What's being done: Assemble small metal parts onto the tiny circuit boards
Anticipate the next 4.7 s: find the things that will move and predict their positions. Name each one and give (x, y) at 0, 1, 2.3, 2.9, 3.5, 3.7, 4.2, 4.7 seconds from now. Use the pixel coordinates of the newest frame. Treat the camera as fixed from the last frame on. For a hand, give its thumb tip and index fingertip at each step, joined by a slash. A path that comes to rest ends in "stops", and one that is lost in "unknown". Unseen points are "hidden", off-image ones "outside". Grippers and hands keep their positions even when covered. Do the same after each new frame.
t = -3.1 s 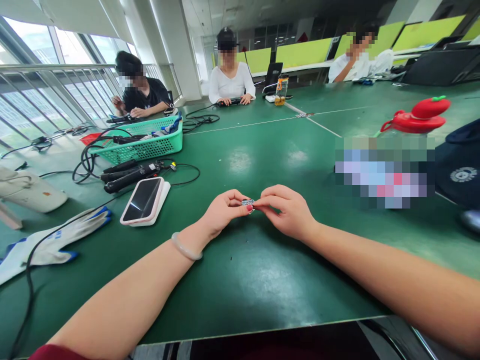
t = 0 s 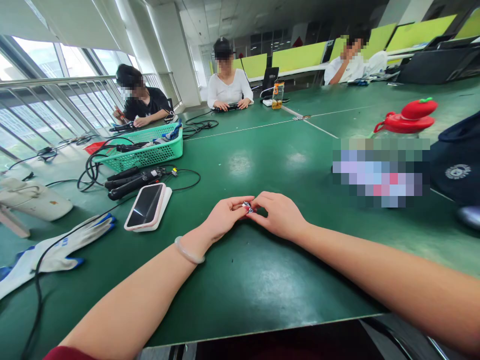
left hand: (255, 209)/(257, 199) (191, 194)/(193, 192) (243, 203)/(247, 202) (246, 206)/(251, 201) (253, 214)/(257, 199) (252, 215)/(256, 201) (247, 211)/(253, 201) (241, 207)/(245, 199)
right hand: (249, 213)/(254, 212) (263, 202)/(259, 203) (258, 217)/(248, 209) (258, 212)/(257, 212) (259, 210)/(255, 213) (258, 209)/(257, 209) (255, 210)/(253, 209) (255, 210)/(256, 214)

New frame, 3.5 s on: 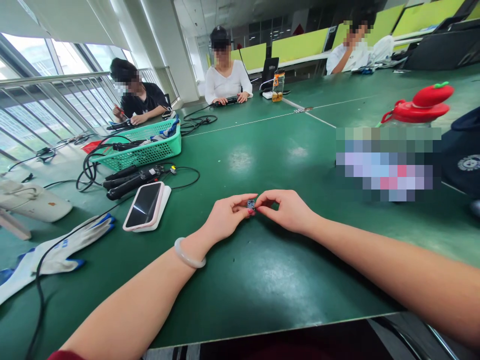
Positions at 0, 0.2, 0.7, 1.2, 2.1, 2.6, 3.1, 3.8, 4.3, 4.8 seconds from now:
tiny blue circuit board: (251, 204) (252, 204) (247, 205) (240, 200) (245, 205) (248, 204) (249, 207) (242, 203) (247, 209) (243, 202)
left hand: (254, 212)/(258, 196) (253, 212)/(257, 198) (248, 209)/(253, 198) (241, 204)/(246, 196) (246, 209)/(255, 202) (251, 209)/(251, 198) (256, 216)/(250, 206) (245, 210)/(240, 203) (253, 216)/(247, 208) (246, 208)/(242, 202)
right hand: (259, 207)/(256, 210) (258, 206)/(257, 206) (256, 208)/(254, 206) (256, 207)/(257, 211) (254, 210)/(255, 213) (258, 205)/(255, 210) (255, 208)/(254, 211) (251, 214)/(254, 218) (254, 207)/(253, 210) (251, 218)/(246, 216)

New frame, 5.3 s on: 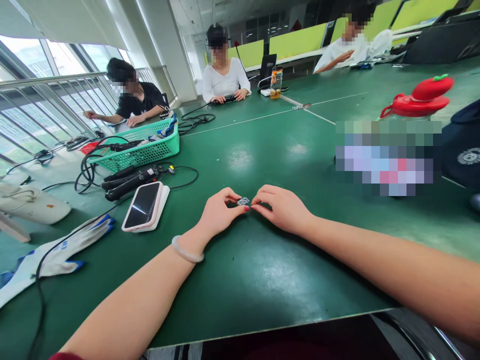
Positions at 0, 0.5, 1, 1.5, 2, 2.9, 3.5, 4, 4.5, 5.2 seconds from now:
tiny blue circuit board: (244, 202) (247, 205) (244, 200) (246, 205) (247, 204) (249, 209) (246, 205) (247, 201) (228, 192) (236, 197)
left hand: (249, 208)/(240, 202) (255, 213)/(244, 205) (251, 209)/(240, 202) (251, 211)/(243, 204) (252, 212)/(243, 204) (256, 218)/(244, 209) (254, 213)/(244, 205) (252, 208)/(249, 197) (234, 197)/(237, 190) (191, 195)/(192, 193)
right hand: (253, 206)/(253, 207) (253, 205)/(253, 205) (259, 201)/(259, 200) (258, 203)/(260, 208) (256, 203)/(258, 208) (257, 204)/(256, 208) (256, 204)/(249, 203) (251, 206)/(252, 203) (251, 205)/(256, 201) (263, 193)/(265, 198)

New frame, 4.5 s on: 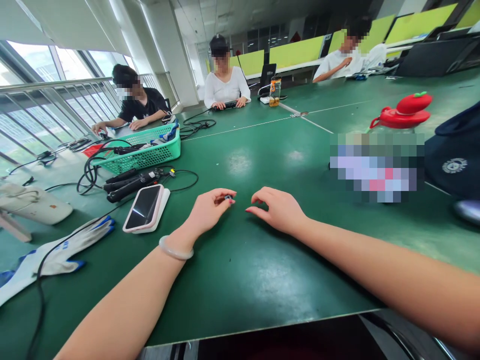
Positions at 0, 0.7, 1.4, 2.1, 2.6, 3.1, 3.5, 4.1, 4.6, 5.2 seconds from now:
tiny blue circuit board: (227, 197) (235, 202) (244, 208) (243, 206) (242, 205) (249, 211) (249, 210) (248, 209) (242, 208) (243, 207)
left hand: (232, 202)/(236, 195) (191, 199)/(193, 197) (253, 211)/(256, 205) (241, 205)/(247, 202) (244, 211)/(248, 198) (249, 216)/(258, 204) (249, 216)/(258, 203) (248, 217)/(255, 199) (244, 211)/(248, 204) (246, 210)/(247, 203)
right hand: (248, 210)/(253, 205) (260, 198)/(262, 203) (253, 214)/(249, 211) (257, 210)/(252, 215) (256, 210)/(254, 214) (254, 212)/(252, 215) (255, 209)/(254, 214) (253, 209)/(254, 212) (257, 207)/(259, 210) (260, 203)/(260, 207)

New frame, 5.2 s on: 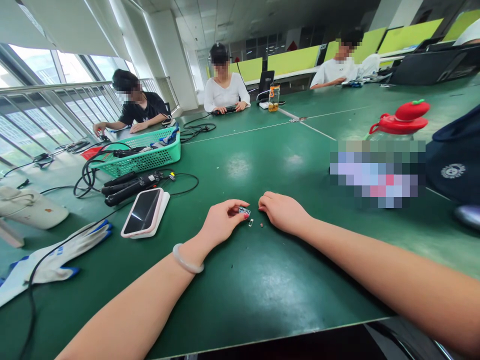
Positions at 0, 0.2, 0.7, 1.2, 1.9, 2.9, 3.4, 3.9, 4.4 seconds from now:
tiny blue circuit board: (245, 211) (246, 214) (247, 216) (245, 214) (248, 221) (249, 217) (241, 212) (244, 212) (245, 212)
tiny copper-colored metal part: (261, 224) (261, 224) (261, 224) hidden hidden (254, 213) hidden hidden hidden
left hand: (247, 214)/(248, 207) (250, 221)/(246, 211) (252, 225)/(247, 215) (250, 222)/(244, 214) (256, 231)/(250, 221) (255, 225)/(248, 217) (245, 216)/(240, 211) (250, 219)/(243, 213) (253, 219)/(243, 213)
right hand: (262, 207)/(262, 211) (258, 208)/(257, 213) (256, 212)/(254, 216) (261, 223)/(261, 227) (252, 221)/(253, 225) (252, 211)/(258, 212) (248, 222)/(248, 222) (254, 213)/(251, 216) (254, 212)/(249, 214)

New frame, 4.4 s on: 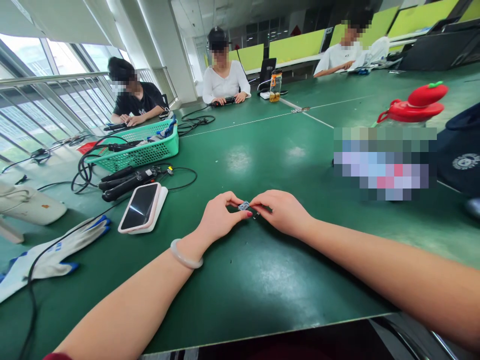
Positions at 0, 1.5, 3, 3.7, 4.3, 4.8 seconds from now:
left hand: (252, 213)/(242, 207) (252, 213)/(243, 206) (255, 222)/(247, 213) (254, 217)/(246, 210) (252, 207)/(255, 203) (189, 194)/(195, 191)
right hand: (253, 206)/(248, 207) (256, 211)/(258, 217) (256, 208)/(254, 212) (255, 206)/(250, 209) (247, 214)/(255, 214) (259, 193)/(265, 200)

